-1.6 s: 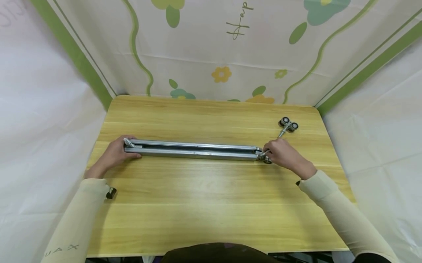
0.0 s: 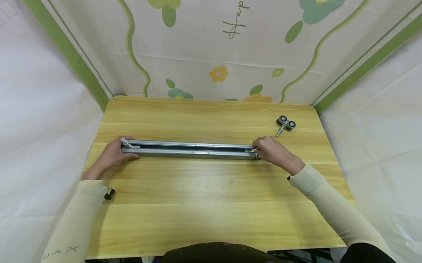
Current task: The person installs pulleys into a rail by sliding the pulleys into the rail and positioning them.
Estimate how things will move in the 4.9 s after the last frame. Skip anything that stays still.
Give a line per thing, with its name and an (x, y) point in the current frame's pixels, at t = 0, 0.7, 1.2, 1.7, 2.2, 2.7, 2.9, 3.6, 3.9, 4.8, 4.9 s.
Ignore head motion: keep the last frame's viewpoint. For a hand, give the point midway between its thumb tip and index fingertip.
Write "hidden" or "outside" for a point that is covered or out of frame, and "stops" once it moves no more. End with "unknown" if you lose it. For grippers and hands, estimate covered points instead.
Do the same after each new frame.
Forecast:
metal pulley with black wheels and bolt: (253, 152) (249, 151) (244, 150) (237, 150) (227, 150) (218, 150) (213, 150) (199, 149) (196, 150) (187, 150) (187, 149)
right hand: (254, 151) (249, 150) (245, 150) (238, 149) (229, 149) (220, 148) (216, 148) (202, 147) (198, 147) (189, 147) (188, 147)

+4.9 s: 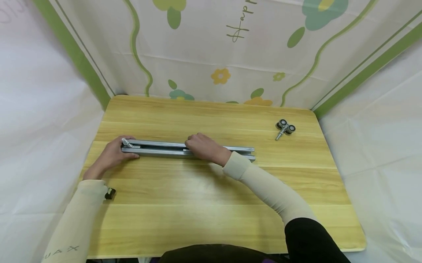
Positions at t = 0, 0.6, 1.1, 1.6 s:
right hand: (189, 148) (188, 147) (188, 145) (213, 134)

